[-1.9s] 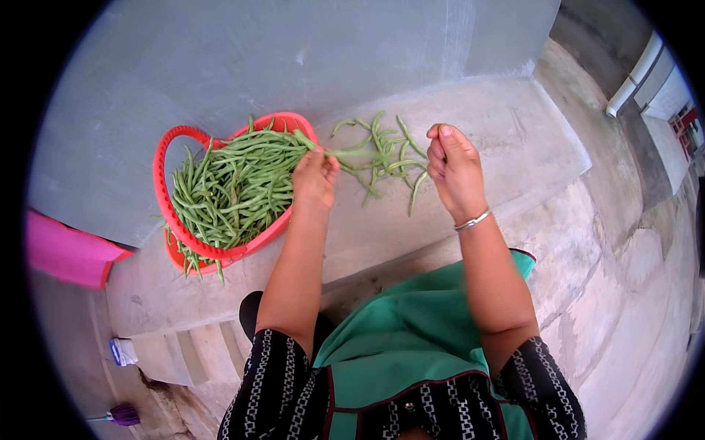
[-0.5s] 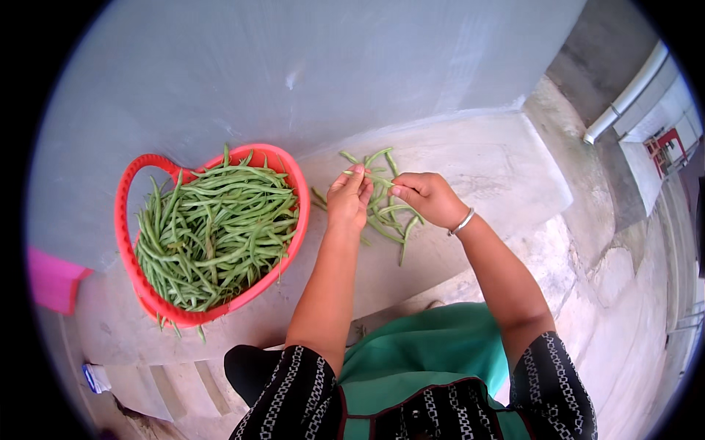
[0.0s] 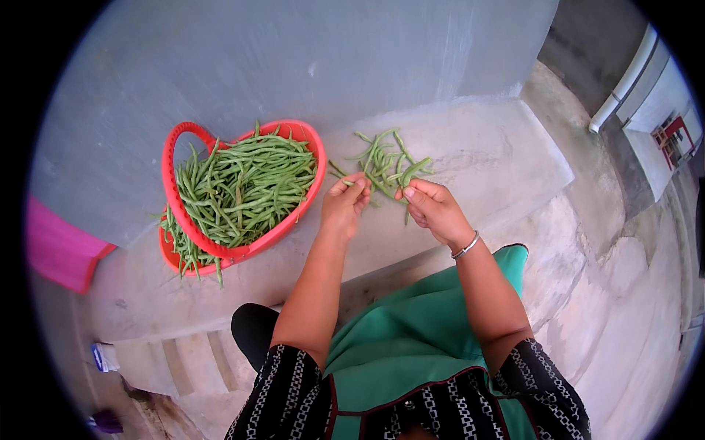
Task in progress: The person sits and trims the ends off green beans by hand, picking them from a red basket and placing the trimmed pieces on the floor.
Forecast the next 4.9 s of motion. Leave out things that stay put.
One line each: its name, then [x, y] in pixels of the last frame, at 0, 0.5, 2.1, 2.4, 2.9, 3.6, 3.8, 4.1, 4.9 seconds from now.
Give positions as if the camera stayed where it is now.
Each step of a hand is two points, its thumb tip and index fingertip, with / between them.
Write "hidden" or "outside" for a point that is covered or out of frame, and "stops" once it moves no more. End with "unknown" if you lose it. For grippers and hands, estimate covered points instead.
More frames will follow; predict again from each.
short green bean piece: [351, 183] [375, 206] hidden hidden hidden hidden hidden hidden hidden
green bean: hidden hidden hidden hidden hidden [244, 150] [256, 148] [251, 133] [348, 195]
left hand: [362, 180]/[362, 176] [381, 209]/[380, 197] [273, 208]/[272, 198] [249, 199]/[240, 184] [241, 209]/[225, 198] [273, 194]/[278, 188] [276, 192]/[284, 188] [285, 198]/[292, 193] [339, 183]/[335, 175]
right hand: [409, 190]/[400, 202] [386, 211]/[395, 211] [321, 243]/[321, 243] [255, 191]/[252, 184] [175, 214]/[169, 200] [264, 177]/[269, 164] [277, 160]/[279, 151] [276, 157]/[272, 162] [383, 190]/[379, 204]

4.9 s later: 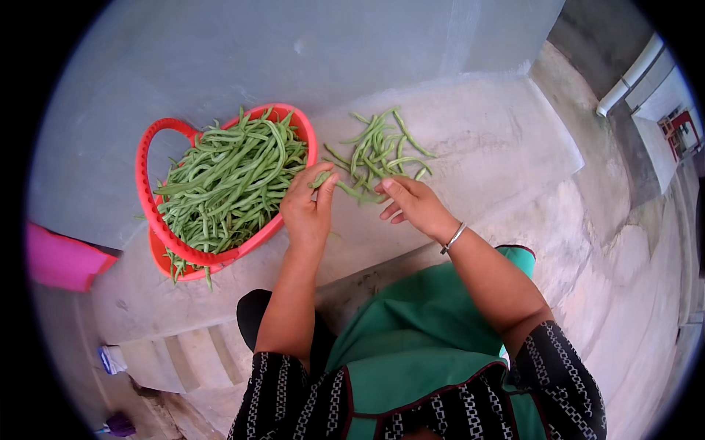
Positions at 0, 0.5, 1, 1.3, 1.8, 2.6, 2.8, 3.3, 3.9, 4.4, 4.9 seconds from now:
green bean: [344, 187] [330, 184] [366, 174] [375, 145] [362, 158] [345, 156] [340, 134] hidden hidden hidden hidden
green bean: hidden hidden hidden hidden hidden hidden hidden hidden [365, 140] [404, 147] [301, 138]
left hand: [333, 175]/[328, 165] [313, 176]/[307, 167] [360, 165]/[362, 171] [361, 151]/[354, 145] [352, 148]/[354, 146] [336, 152]/[351, 149] [316, 143]/[317, 137] [234, 144]/[228, 131] [344, 160]/[361, 142] [396, 153]/[400, 144] [262, 114]/[270, 105]
right hand: [383, 181]/[379, 194] [379, 182]/[388, 196] [483, 119]/[467, 123] [445, 132]/[435, 129] [400, 147]/[392, 155] [364, 213]/[370, 225] [387, 158]/[384, 176] [350, 178]/[344, 191] [393, 144]/[394, 164] [465, 125]/[448, 145] [368, 169]/[360, 188]

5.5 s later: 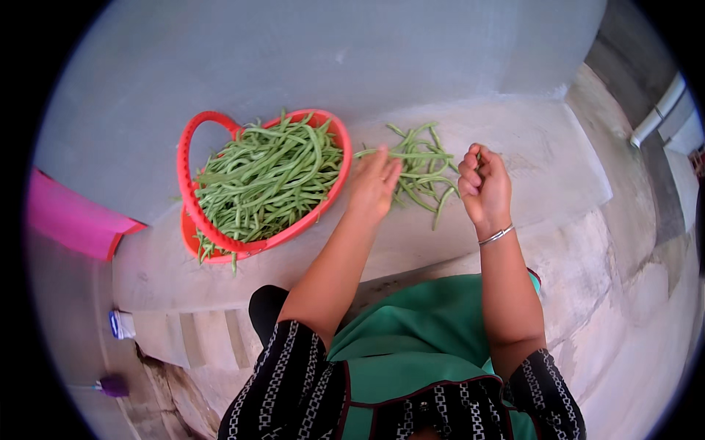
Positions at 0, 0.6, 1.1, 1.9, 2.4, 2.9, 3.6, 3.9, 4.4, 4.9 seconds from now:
curved green bean: hidden hidden [352, 154] [333, 159] [367, 146] [371, 150] stops
long green bean: hidden hidden hidden hidden hidden hidden [386, 164] [394, 180] [323, 119] [330, 151]
left hand: [383, 157]/[386, 156] [277, 155]/[277, 146] [330, 156]/[337, 140] [338, 124]/[343, 118] [364, 127]/[367, 121] [281, 150]/[275, 138] [356, 191]/[357, 180] [367, 205]/[369, 196] [321, 148]/[324, 140] [357, 157]/[357, 152]
right hand: [482, 149]/[475, 151] [380, 179]/[371, 178] [394, 165]/[392, 164] [406, 171]/[400, 192] [422, 177]/[415, 201] [402, 169]/[397, 185] [441, 142]/[422, 141] [443, 144]/[426, 148] [439, 164]/[426, 176] [405, 173]/[397, 186]

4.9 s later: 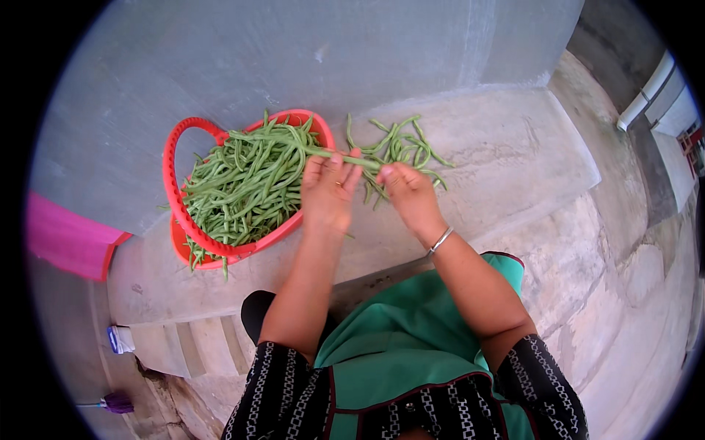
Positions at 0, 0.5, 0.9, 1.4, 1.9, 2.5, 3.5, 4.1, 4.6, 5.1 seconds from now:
green bean: hidden hidden hidden [377, 168] [339, 167] [352, 158] hidden hidden hidden hidden
straight green bean: hidden hidden hidden hidden hidden hidden [279, 138] [380, 186] [303, 151] [362, 143]
left hand: [339, 154]/[339, 149] [310, 154]/[305, 139] [274, 167]/[270, 158] [370, 177]/[377, 162] [294, 132]/[304, 128] [323, 138]/[329, 135] [274, 160]/[274, 155] [367, 208]/[373, 205] [291, 143]/[299, 133] [362, 137]/[364, 130]
right hand: [388, 168]/[381, 181] [431, 144]/[421, 149] [410, 151]/[399, 157] [384, 160]/[392, 177] [414, 151]/[404, 166] [394, 197]/[394, 222] [387, 170]/[378, 180] [413, 146]/[405, 148] [360, 197]/[353, 209] [370, 219]/[370, 227]

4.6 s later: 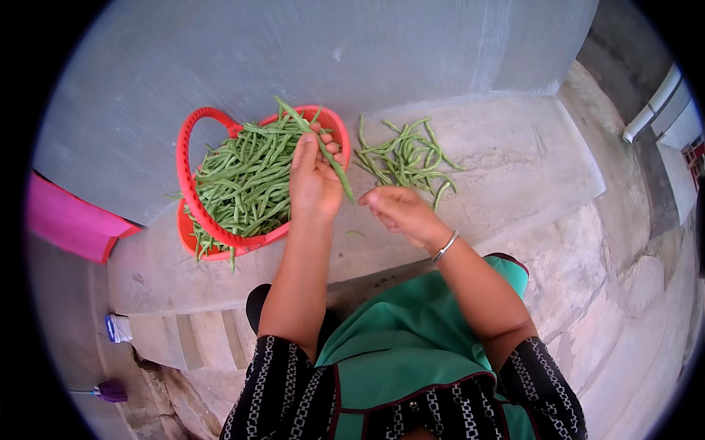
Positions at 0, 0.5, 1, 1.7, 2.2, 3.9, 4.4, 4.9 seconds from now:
straight green bean: [321, 145] [378, 142] hidden hidden hidden hidden hidden hidden
long curved green bean: hidden hidden hidden hidden hidden [272, 117] [260, 139] hidden
left hand: [309, 137]/[317, 128] [378, 136]/[380, 130] [319, 195]/[325, 185] [357, 255]/[357, 245] [337, 231]/[336, 220] [274, 122]/[272, 118] [206, 130]/[221, 120] [273, 147]/[268, 134]
right hand: [374, 194]/[367, 205] [382, 216]/[382, 224] [358, 230]/[360, 228] [375, 289]/[377, 287] [346, 218]/[346, 215] [399, 120]/[391, 134] [332, 180]/[329, 203] [372, 162]/[361, 177]

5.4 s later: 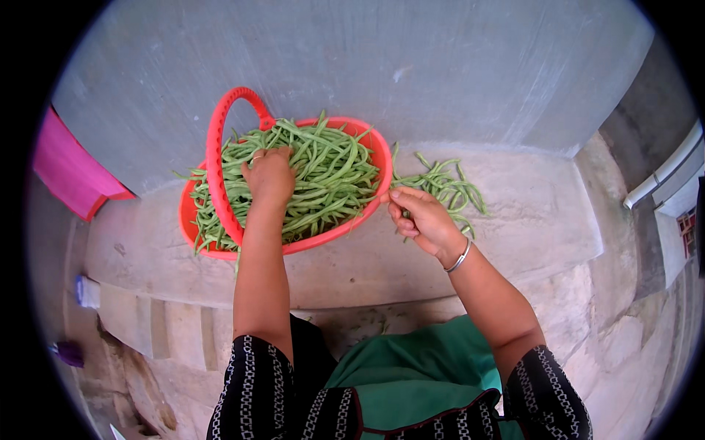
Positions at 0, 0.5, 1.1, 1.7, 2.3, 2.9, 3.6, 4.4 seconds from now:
long green bean: hidden [335, 121] [439, 191] [341, 140] [413, 162] [422, 211] stops
thick pale green bean: hidden hidden hidden hidden hidden hidden [424, 157] [376, 156]
left hand: [286, 167]/[285, 154] [299, 131]/[302, 121] [411, 208]/[416, 191] [326, 119]/[331, 110] [411, 156]/[405, 148] [336, 176]/[332, 167] [396, 165]/[403, 151] [353, 129]/[368, 124]
right hand: [395, 192]/[384, 202] [431, 166]/[414, 169] [502, 140]/[482, 137] [419, 189]/[407, 210] [516, 151]/[508, 150] [463, 163]/[454, 158] [474, 149]/[437, 152] [447, 172]/[429, 179]

